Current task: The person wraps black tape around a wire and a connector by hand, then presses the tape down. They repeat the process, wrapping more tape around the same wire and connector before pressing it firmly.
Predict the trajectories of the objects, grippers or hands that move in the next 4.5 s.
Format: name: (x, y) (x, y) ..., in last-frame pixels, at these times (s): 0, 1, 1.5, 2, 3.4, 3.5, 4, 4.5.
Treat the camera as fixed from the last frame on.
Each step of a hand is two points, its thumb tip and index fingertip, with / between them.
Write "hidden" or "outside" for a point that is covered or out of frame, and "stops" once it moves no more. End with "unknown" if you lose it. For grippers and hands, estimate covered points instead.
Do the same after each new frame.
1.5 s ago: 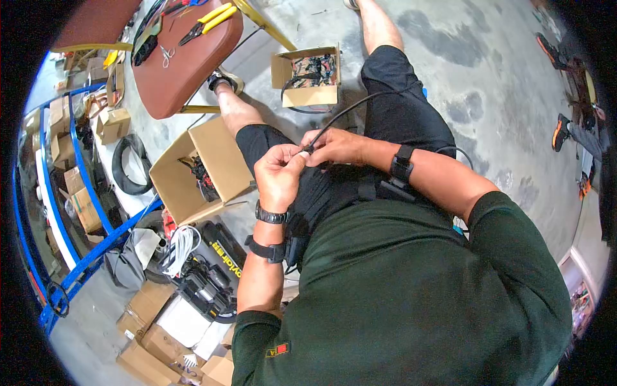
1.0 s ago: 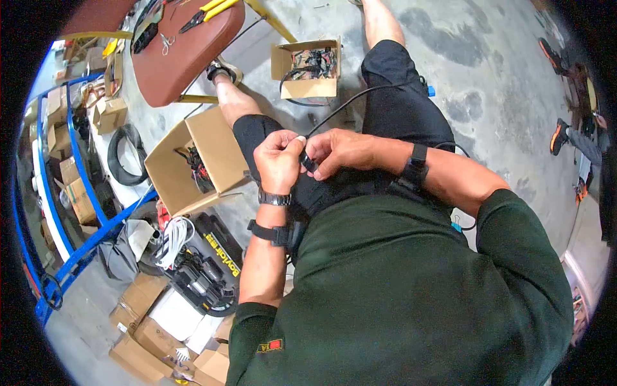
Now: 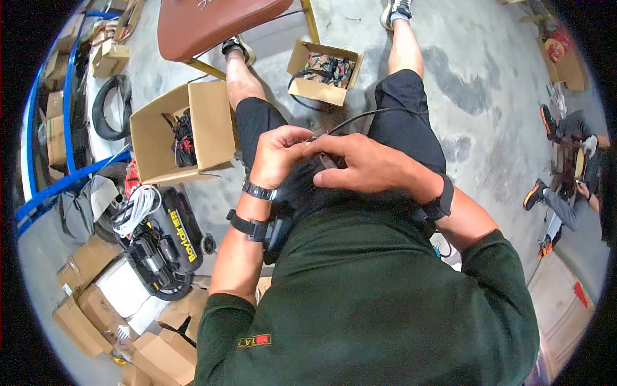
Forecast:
black cable with connector: (330, 131) (319, 142) (324, 146) (328, 146) (328, 85) (331, 79) (345, 75) (341, 89)
roll of black tape: (327, 162) (306, 113) (303, 112) (292, 123) (316, 104) (326, 99) (340, 91) (334, 108)
left hand: (309, 144)/(312, 136) (309, 151)/(305, 148) (312, 157)/(308, 152) (310, 156)/(307, 151) (310, 93)/(310, 79) (311, 86)/(312, 73) (324, 76)/(326, 66) (318, 91)/(320, 81)
right hand: (322, 183)/(305, 147) (315, 132)/(302, 118) (314, 133)/(297, 113) (298, 135)/(304, 136) (321, 114)/(313, 106) (325, 106)/(316, 98) (346, 84)/(334, 83) (345, 105)/(335, 98)

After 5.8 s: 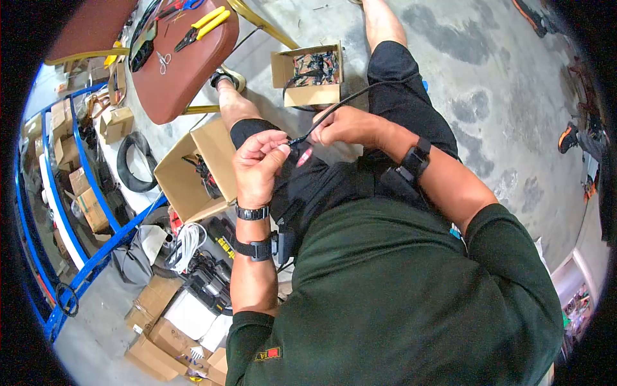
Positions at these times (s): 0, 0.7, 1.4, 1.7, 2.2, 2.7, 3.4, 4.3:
black cable with connector: (305, 136) (301, 139) (298, 148) (294, 153) (287, 138) (280, 139) (299, 156) (309, 154)
roll of black tape: (302, 156) (305, 163) (300, 167) (297, 171) (290, 157) (304, 157) (285, 129) (296, 142)
left hand: (283, 147)/(279, 133) (284, 153)/(281, 134) (283, 163)/(276, 143) (276, 165)/(273, 141) (270, 156)/(265, 127) (280, 160)/(272, 127) (284, 173)/(270, 135) (294, 166)/(275, 136)
right hand: (324, 144)/(319, 145) (308, 138)/(299, 141) (326, 152)/(327, 157) (309, 154)/(301, 147) (325, 193)/(299, 178) (307, 192)/(267, 166) (283, 118)/(269, 117) (297, 132)/(296, 126)

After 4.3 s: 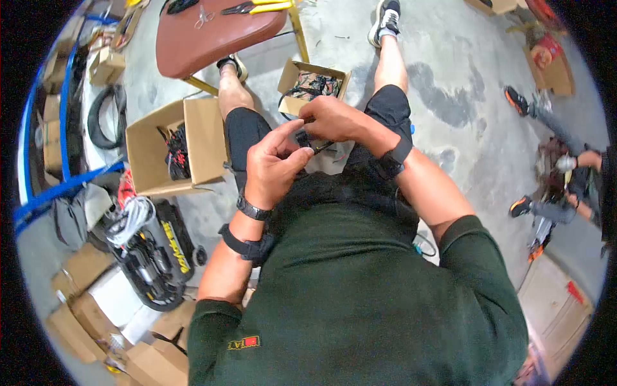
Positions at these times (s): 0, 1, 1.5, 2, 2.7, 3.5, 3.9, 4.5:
black cable with connector: (324, 147) (351, 120) (313, 147) (322, 174) (326, 182) (314, 168) (313, 170) (304, 167)
roll of black tape: (303, 138) (303, 152) (303, 161) (305, 184) (315, 164) (310, 161) (294, 161) (293, 135)
left hand: (306, 153)/(300, 121) (288, 136)/(285, 118) (290, 156)/(284, 123) (295, 185)/(293, 179) (306, 195)/(300, 187) (293, 182)/(286, 174) (292, 183)/(285, 175) (295, 177)/(288, 175)
right hand: (308, 129)/(306, 125) (302, 152)/(307, 142) (322, 154)/(322, 136) (353, 175)/(355, 167) (335, 185)/(323, 174) (293, 154)/(299, 160) (298, 162)/(282, 153) (308, 147)/(289, 122)

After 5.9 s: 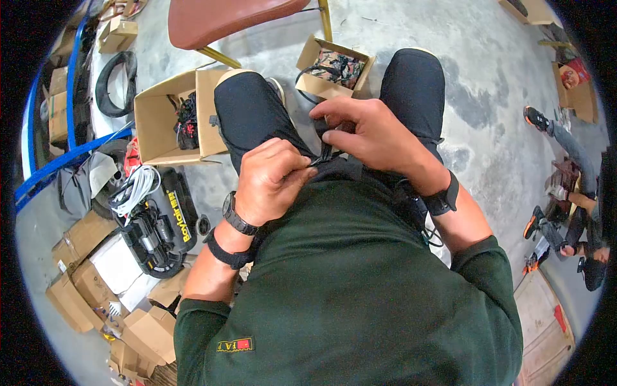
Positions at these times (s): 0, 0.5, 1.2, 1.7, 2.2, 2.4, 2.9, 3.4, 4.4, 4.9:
black cable with connector: (326, 160) (337, 161) (343, 160) (340, 154) (333, 155) (332, 158) (326, 156) (332, 147) (332, 158) (331, 158)
roll of black tape: (323, 129) (310, 152) (335, 167) (332, 161) (335, 163) (332, 152) (326, 144) (333, 134) (330, 150) (329, 157)
left hand: (310, 171)/(304, 165) (310, 172)/(313, 167) (318, 171)/(325, 155) (317, 164)/(322, 154) (320, 162)/(322, 157) (319, 164)/(322, 159) (310, 163)/(316, 155) (330, 142)/(325, 141) (328, 151)/(330, 150) (327, 149)/(324, 143)
right hand: (330, 136)/(317, 114) (320, 162)/(303, 155) (320, 158)/(312, 151) (379, 101)/(376, 96) (349, 154)/(352, 149) (348, 151)/(348, 150) (338, 146)/(341, 145) (341, 149)/(345, 144) (343, 154)/(344, 145) (341, 156)/(341, 150)

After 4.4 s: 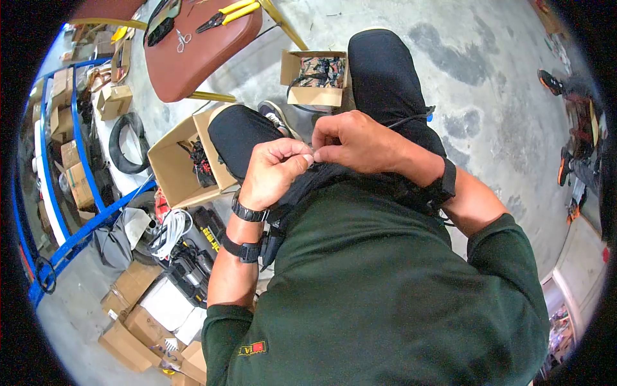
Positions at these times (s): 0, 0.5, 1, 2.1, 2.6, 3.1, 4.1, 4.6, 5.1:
black cable with connector: (314, 162) (313, 162) (315, 161) (311, 156) (315, 156) (311, 155) (376, 130) (316, 158) (309, 165)
roll of black tape: (310, 155) (311, 162) (314, 162) hidden (311, 158) (312, 159) (314, 163) (315, 164) (310, 169)
left hand: (309, 157)/(311, 156) (306, 156)/(302, 151) (306, 151)/(306, 151) (305, 145)/(303, 148) (305, 146)/(304, 148) (302, 148)/(303, 150) (304, 140)/(309, 138) (290, 133)/(295, 126) (290, 136)/(296, 128)
right hand: (321, 155)/(322, 146) (321, 158)/(321, 152) (323, 152)/(319, 148) (322, 149)/(322, 147) (322, 154)/(317, 137) (315, 142)/(303, 135) (300, 158)/(289, 151) (321, 144)/(309, 138) (316, 159)/(313, 154)

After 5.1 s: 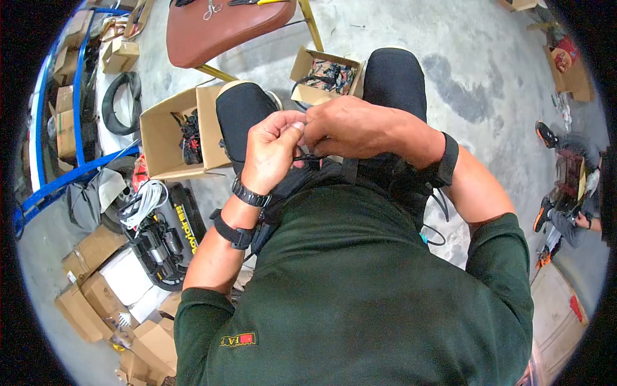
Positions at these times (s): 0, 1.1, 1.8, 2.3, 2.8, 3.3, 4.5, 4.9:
black cable with connector: (312, 157) (316, 165) (288, 140) (257, 157) (253, 135) (264, 121) (266, 124) (266, 130)
roll of black tape: (312, 162) (306, 177) (280, 143) (244, 141) (251, 125) (255, 106) (266, 120) (262, 123)
left hand: (300, 125)/(307, 120) (278, 125)/(285, 104) (253, 160)/(262, 154) (215, 144)/(228, 135) (230, 125)/(240, 114) (240, 96)/(254, 92) (253, 105)/(263, 98) (249, 110)/(256, 100)
right hand: (321, 153)/(318, 147) (325, 143)/(313, 139) (310, 152)/(314, 156) (285, 162)/(277, 157) (274, 138)/(257, 114) (282, 107)/(260, 103) (274, 118)/(280, 113) (283, 133)/(269, 113)

